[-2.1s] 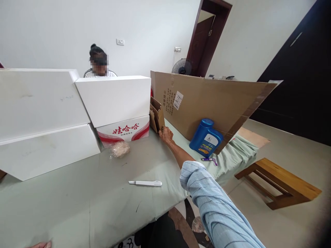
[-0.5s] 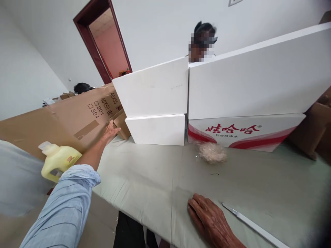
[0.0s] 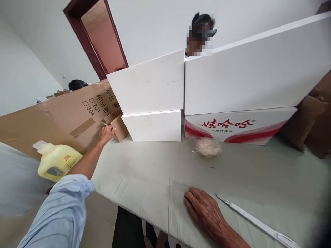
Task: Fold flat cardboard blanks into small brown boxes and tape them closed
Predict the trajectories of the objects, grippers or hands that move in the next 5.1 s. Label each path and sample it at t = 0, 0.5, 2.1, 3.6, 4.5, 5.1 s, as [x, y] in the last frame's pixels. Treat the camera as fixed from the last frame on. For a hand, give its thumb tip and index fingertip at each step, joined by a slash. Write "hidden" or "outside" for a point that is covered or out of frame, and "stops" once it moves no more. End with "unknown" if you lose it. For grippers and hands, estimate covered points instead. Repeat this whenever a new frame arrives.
small brown cardboard box: [117, 126] [97, 161] [132, 247] outside outside outside
white utility knife: [257, 222] [257, 222] [257, 222] [240, 217] [147, 241] [140, 227]
left hand: [116, 130]/[113, 130] [96, 174]/[90, 183] [117, 234]/[111, 221] [121, 227]/[108, 190] [121, 235]/[108, 205] [121, 240]/[104, 216]

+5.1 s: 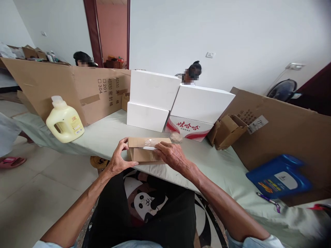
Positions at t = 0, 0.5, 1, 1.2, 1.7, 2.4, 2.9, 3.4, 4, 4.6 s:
white utility knife: [154, 149] [152, 146] [174, 142] [183, 141] [185, 166] [188, 168] stops
left hand: [136, 161]/[126, 151] [136, 160]/[128, 149] [135, 158]/[128, 148] [136, 158]/[130, 145] [132, 158]/[136, 137] [132, 160]/[141, 138] [133, 154]/[131, 133] [132, 156]/[133, 136] [133, 155]/[130, 136] [133, 154]/[129, 135]
right hand: [154, 148]/[157, 153] [150, 144]/[156, 149] [174, 139]/[177, 144] [184, 142]/[185, 145] [186, 159]/[185, 159] [161, 153]/[165, 150] [165, 150]/[167, 151] [156, 157]/[157, 153] [166, 152]/[166, 141] [166, 150]/[165, 140]

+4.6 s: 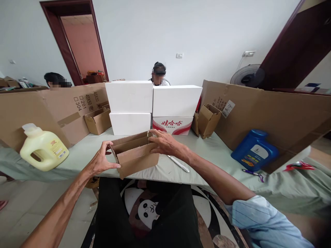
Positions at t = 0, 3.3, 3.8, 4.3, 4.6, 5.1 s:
small brown cardboard box: [136, 154] [208, 125] hidden hidden hidden hidden
small brown cardboard box: [98, 121] [98, 121] [98, 121] [98, 121] [101, 119] [110, 129]
right hand: [151, 151]/[148, 142] [208, 135]/[208, 135] [184, 142]/[185, 143] [163, 165]/[160, 164] stops

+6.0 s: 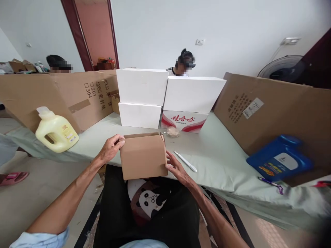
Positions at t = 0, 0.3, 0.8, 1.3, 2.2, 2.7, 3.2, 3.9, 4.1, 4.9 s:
small brown cardboard box: [144, 156] [147, 155] [145, 154] [148, 153] [148, 150] [148, 151] [146, 153] stops
white utility knife: [186, 161] [186, 161] [186, 161] [186, 161] [186, 159] [166, 155] [152, 154] [152, 152] stops
left hand: [124, 143]/[123, 144] [131, 148]/[130, 137] [130, 169]/[133, 153] [134, 160]/[128, 144] [133, 166]/[127, 150] [133, 167]/[129, 151] [134, 169]/[131, 151] stops
right hand: [166, 164]/[163, 151] [164, 160]/[160, 155] [166, 156]/[159, 157] [165, 153]/[166, 157] [188, 160]/[188, 163] [167, 156]/[165, 156] [158, 156]/[157, 155] [157, 151]/[164, 156] [157, 151]/[164, 156] [153, 150]/[160, 154]

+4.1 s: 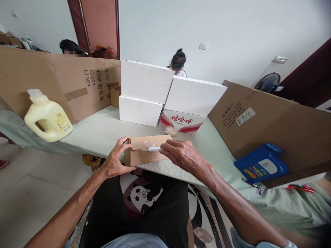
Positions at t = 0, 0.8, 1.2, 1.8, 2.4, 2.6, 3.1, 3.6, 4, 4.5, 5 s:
white utility knife: [155, 149] [156, 148] [178, 144] [181, 157] [182, 162] stops
strip of clear tape: [150, 144] [150, 144] [150, 144] [150, 144] [150, 144] [150, 144] [150, 144] [150, 144] [150, 144] [153, 149] [154, 150]
left hand: [133, 165]/[133, 147] [133, 164]/[134, 147] [130, 163]/[129, 144] [129, 163]/[133, 146] [128, 167]/[133, 152] [129, 167]/[133, 153] [129, 168]/[132, 154] [127, 167]/[127, 157] [137, 146]/[138, 143] [139, 144]/[139, 147] [138, 144]/[136, 150]
right hand: [161, 149]/[166, 154] [157, 147]/[162, 151] [180, 141]/[183, 146] [179, 151]/[176, 150] [140, 151]/[139, 145] [141, 151]/[140, 148] [143, 143]/[142, 149] [156, 151]/[155, 141] [152, 150]/[153, 142] stops

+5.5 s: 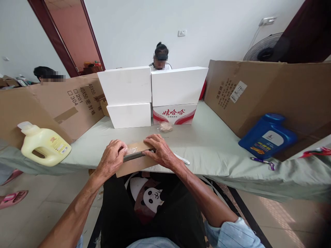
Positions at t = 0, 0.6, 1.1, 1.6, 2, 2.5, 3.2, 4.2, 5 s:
small brown cardboard box: [136, 158] [136, 158] [136, 155] [135, 150] [133, 151] [135, 147] [135, 144] [133, 148] [128, 153]
strip of clear tape: [133, 149] [132, 150] [132, 150] [127, 145] [126, 143] [164, 124] [162, 126] hidden hidden
left hand: [125, 147]/[125, 152] [127, 149]/[126, 152] [121, 148]/[127, 150] [122, 148]/[126, 147] [124, 147]/[126, 147] [126, 154]/[126, 148] [132, 149]/[130, 145] [128, 149]/[123, 154] [130, 149]/[131, 148]
right hand: [141, 152]/[141, 143] [143, 150]/[141, 143] [144, 145]/[140, 140] [141, 142]/[138, 135] [129, 146]/[132, 145] [165, 122]/[166, 126] [165, 128]/[166, 129] [144, 143]/[140, 142] [141, 146]/[135, 141]

